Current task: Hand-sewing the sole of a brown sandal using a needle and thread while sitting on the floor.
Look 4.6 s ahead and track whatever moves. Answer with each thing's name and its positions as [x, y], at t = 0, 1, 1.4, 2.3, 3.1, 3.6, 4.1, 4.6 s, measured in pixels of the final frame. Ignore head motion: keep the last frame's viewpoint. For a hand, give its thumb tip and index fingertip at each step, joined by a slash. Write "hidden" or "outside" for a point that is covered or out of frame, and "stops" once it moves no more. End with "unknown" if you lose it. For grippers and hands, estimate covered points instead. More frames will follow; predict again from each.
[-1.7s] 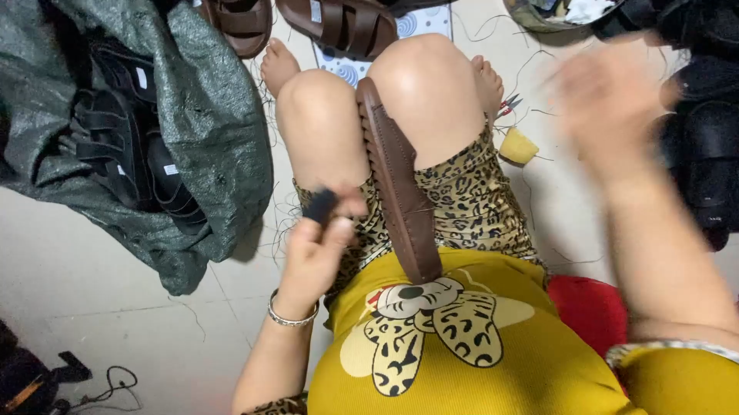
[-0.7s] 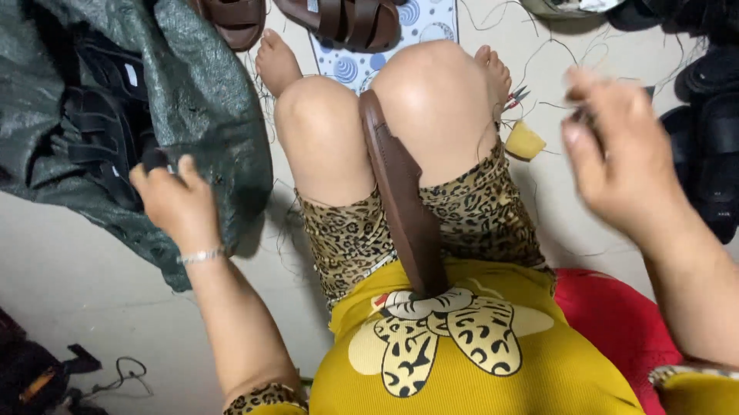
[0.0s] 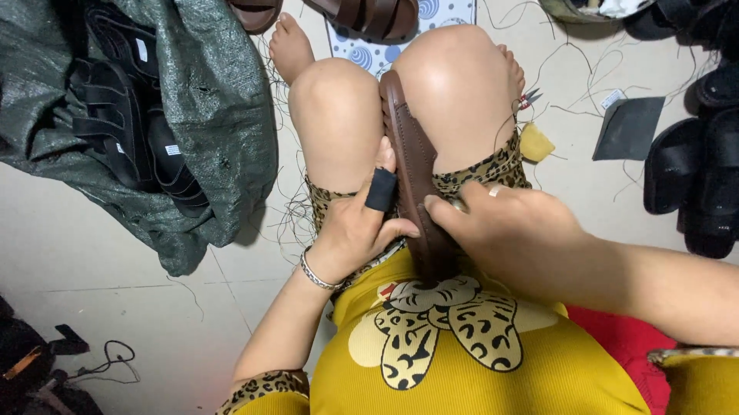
sewing awl: [457, 205] [500, 225] [496, 237] hidden hidden [596, 138] [444, 210] [473, 220]
dark sewing thread: hidden [439, 215] [446, 222] [440, 194] [385, 183] [345, 175] [477, 168] [483, 166]
left hand: [423, 232]/[386, 152] [301, 220]/[290, 221] [62, 284]/[51, 277] unknown
right hand: [474, 223]/[444, 205] [478, 250]/[472, 245] [469, 252]/[458, 237] [476, 187]/[469, 177] [486, 267]/[484, 262] [565, 113]/[558, 117] [468, 224]/[441, 206] [421, 210]/[438, 199]

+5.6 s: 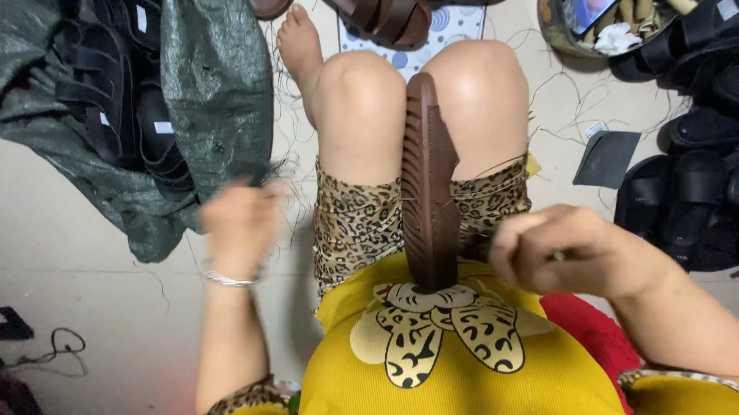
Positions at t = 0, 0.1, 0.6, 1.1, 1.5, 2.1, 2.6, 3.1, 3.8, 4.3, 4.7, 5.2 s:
sewing awl: [557, 255] [547, 235] [500, 215] [519, 216] [535, 217] hidden hidden hidden hidden [386, 273] [382, 283] [377, 297]
dark sewing thread: [398, 199] [391, 202] [456, 197] [311, 239] [145, 287] [283, 305] [286, 306] [289, 305] [324, 274] [326, 281] [315, 298] [320, 298]
left hand: [282, 192]/[268, 211] [134, 194]/[141, 210] [58, 240]/[71, 247] outside [43, 287]/[118, 216] [199, 311]/[260, 220] [220, 316]/[280, 226] [232, 316]/[270, 229] [284, 296]/[267, 289] [310, 295]/[307, 287] [311, 300]/[308, 295] [317, 306]/[314, 305]
right hand: [510, 260]/[535, 277] [510, 263]/[518, 250] [461, 224]/[455, 213] [493, 195]/[493, 196] [493, 199]/[500, 188] [313, 300]/[305, 289] [310, 295]/[303, 290] [313, 290]/[308, 283] [343, 263]/[341, 253] [346, 270]/[345, 264] [325, 300]/[317, 299] [326, 300]/[323, 297]

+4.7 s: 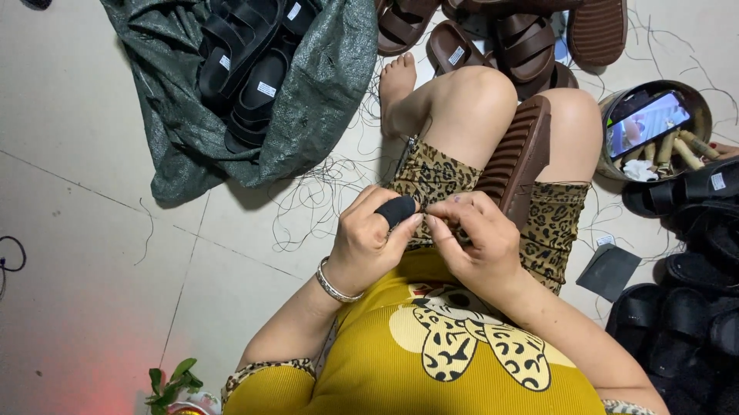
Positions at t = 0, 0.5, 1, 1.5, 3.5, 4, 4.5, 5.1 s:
sewing awl: [484, 219] [477, 227] [471, 235] [472, 222] hidden hidden hidden [584, 222]
dark sewing thread: [423, 211] [423, 215] [412, 218] [411, 210] [180, 203] [73, 231] [58, 194] [509, 196]
left hand: [415, 214]/[414, 209] [416, 222]/[410, 224] [384, 210]/[389, 206] [386, 206]/[392, 198] unknown
right hand: [432, 215]/[429, 208] [428, 218]/[430, 212] [438, 230]/[428, 227] [431, 218]/[431, 217] [655, 201]/[647, 190] [583, 191]/[574, 192] [609, 191]/[587, 183] [552, 206]/[544, 197]

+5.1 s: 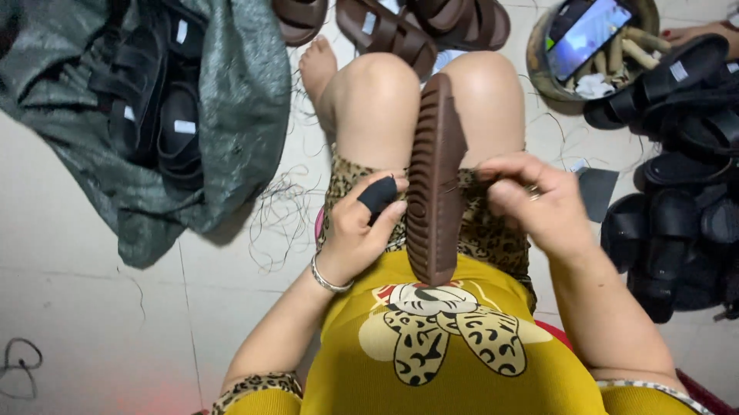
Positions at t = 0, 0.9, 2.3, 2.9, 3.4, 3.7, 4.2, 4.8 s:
brown sandal: [435, 181] [435, 181] [446, 171] [441, 167] [446, 172] stops
sewing awl: [531, 191] hidden [462, 191] [464, 188] [466, 185] [465, 186] [464, 188] [460, 181]
dark sewing thread: [446, 187] [455, 202] [502, 165] [512, 154] [431, 179] [391, 154] [454, 192] [410, 184]
left hand: [400, 202]/[404, 185] [374, 247]/[364, 261] [436, 217]/[427, 125] [438, 213]/[416, 124] [439, 184]/[430, 192] [396, 159]/[387, 135] [427, 203]/[428, 181] [408, 193]/[403, 166]
right hand: [494, 184]/[486, 173] [734, 117]/[717, 134] [491, 211]/[464, 185] [463, 189]/[468, 183] [466, 194]/[461, 161] [611, 171]/[588, 138] [491, 210]/[462, 185] [456, 184]/[459, 163]

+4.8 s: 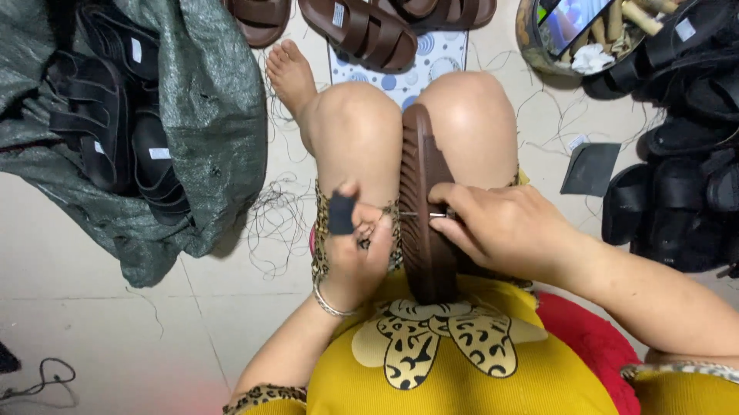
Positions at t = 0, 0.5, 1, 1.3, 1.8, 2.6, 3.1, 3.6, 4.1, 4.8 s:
sewing awl: [441, 214] [501, 216] [503, 232] [498, 236] hidden hidden [498, 224] hidden hidden [454, 209]
dark sewing thread: [390, 212] [445, 218] [451, 224] [447, 228] [457, 222] [454, 229] [453, 233] [431, 224] [378, 153] [375, 197]
left hand: [389, 220]/[380, 196] [344, 207]/[334, 179] [450, 259]/[431, 276] [442, 255]/[432, 271] [398, 247]/[381, 196] [449, 257]/[425, 270] [440, 340]/[425, 342] [390, 238]/[373, 242] [321, 99]/[339, 71] [368, 200]/[344, 135]
right hand: [437, 220]/[438, 194] [492, 234]/[476, 224] [473, 240]/[472, 222] [457, 239]/[456, 234] [514, 206]/[508, 214] [481, 235]/[465, 247] [469, 237]/[451, 241] [678, 87]/[649, 79] [483, 261]/[471, 260] [489, 221]/[457, 199]

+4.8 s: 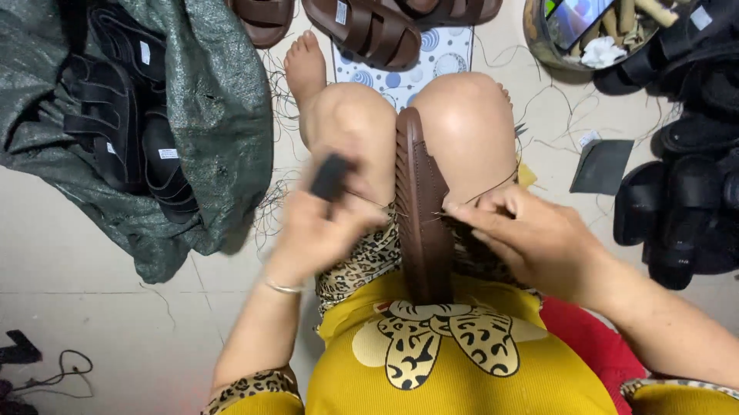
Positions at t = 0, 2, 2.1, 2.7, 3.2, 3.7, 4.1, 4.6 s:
sewing awl: [455, 214] hidden hidden hidden [457, 213] [499, 214] hidden hidden
dark sewing thread: [375, 203] [279, 207] [322, 211] [383, 218] [442, 225] [450, 209] [483, 186] [436, 213]
left hand: [368, 206]/[344, 142] [84, 204]/[64, 202] [155, 195]/[134, 192] [410, 240]/[388, 250] [419, 222]/[405, 223] [442, 248]/[434, 264] [439, 246]/[424, 265] [381, 225]/[371, 213]
right hand: [490, 227]/[458, 204] [500, 220]/[481, 176] [482, 235]/[453, 201] [440, 220]/[441, 211] [496, 217]/[473, 193] [476, 221]/[476, 237] [468, 216]/[443, 212] [597, 120]/[580, 127]

